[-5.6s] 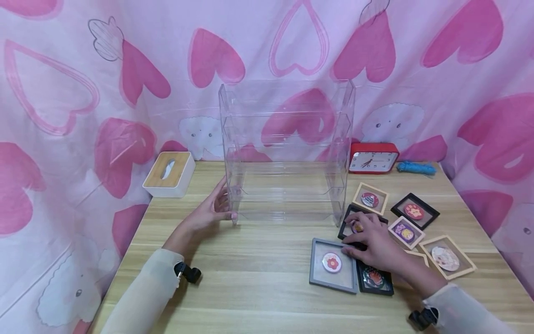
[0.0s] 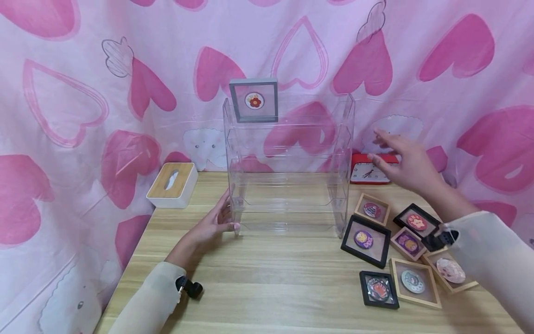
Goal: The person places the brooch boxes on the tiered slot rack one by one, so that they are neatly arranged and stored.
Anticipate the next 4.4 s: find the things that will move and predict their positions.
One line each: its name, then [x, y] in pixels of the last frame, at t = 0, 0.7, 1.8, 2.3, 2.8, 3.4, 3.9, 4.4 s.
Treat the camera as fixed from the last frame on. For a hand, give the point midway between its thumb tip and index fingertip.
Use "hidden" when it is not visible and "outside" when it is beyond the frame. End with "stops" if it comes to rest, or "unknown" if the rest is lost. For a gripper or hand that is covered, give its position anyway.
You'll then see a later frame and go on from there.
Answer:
large black brooch box with purple badge: [365, 240] [365, 240] [366, 235] [373, 227] [383, 202] [379, 173] [372, 143] [343, 104]
right hand: [374, 145] [385, 219] [386, 228] [394, 216] [409, 190] [409, 158] [398, 120] [370, 76]

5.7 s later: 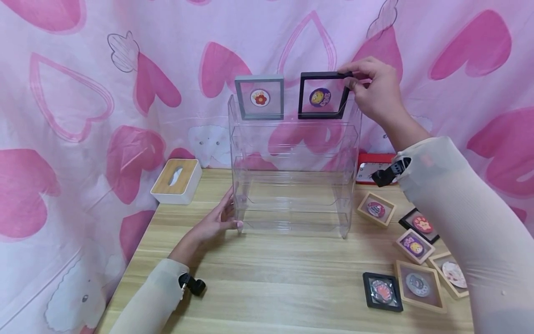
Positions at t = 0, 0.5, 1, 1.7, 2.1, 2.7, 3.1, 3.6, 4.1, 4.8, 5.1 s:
wooden brooch box with Christmas tree badge: [376, 210] [376, 210] [376, 210] [376, 210] [376, 210] [376, 210] [377, 210] [377, 211] [378, 208] [389, 192] [399, 178]
right hand: [345, 73] [345, 68] [364, 72] [391, 130] [400, 165] [397, 197] [391, 205] [390, 206] [392, 200] [406, 181] [419, 166]

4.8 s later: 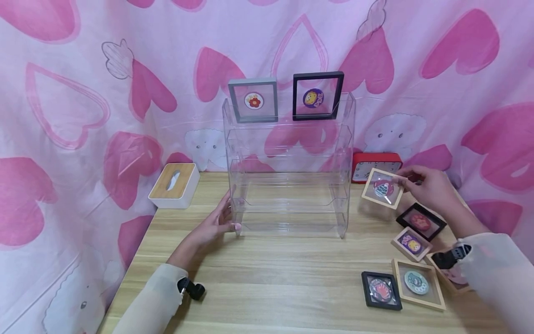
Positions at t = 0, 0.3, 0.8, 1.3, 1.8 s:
wooden brooch box with Christmas tree badge: [384, 189] [392, 175] [384, 153] [345, 138] [299, 125]
right hand: [401, 179] [413, 163] [407, 138] [364, 120] [312, 112]

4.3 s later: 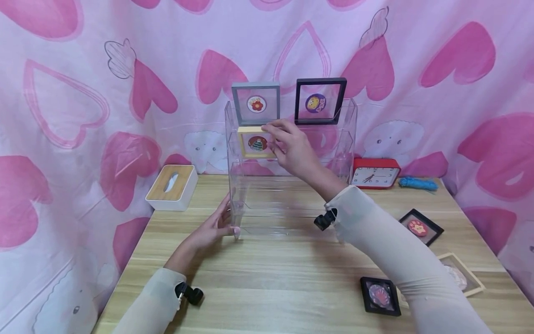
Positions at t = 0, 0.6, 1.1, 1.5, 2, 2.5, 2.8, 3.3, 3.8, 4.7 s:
small black brooch box with paw badge: [419, 228] [419, 228] [419, 228] [419, 228] [419, 228] [419, 228] [419, 228] [419, 226] [422, 223] [412, 199]
right hand: [265, 135] [270, 133] [307, 132] [349, 133] [386, 152] [404, 190] [413, 206] [411, 215] [420, 209] [422, 185]

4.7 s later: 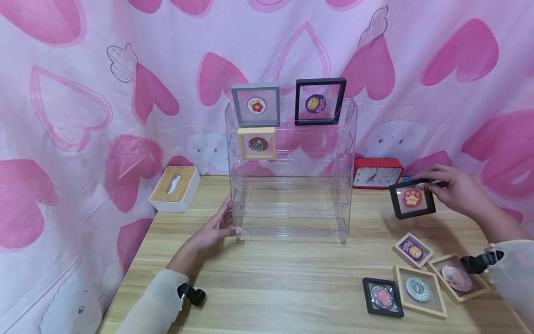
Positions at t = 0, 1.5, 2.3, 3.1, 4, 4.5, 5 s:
small black brooch box with paw badge: [412, 199] [323, 130] [318, 141] stops
right hand: [424, 185] [342, 115] [331, 130] [351, 134] [399, 206] [409, 240] [412, 239]

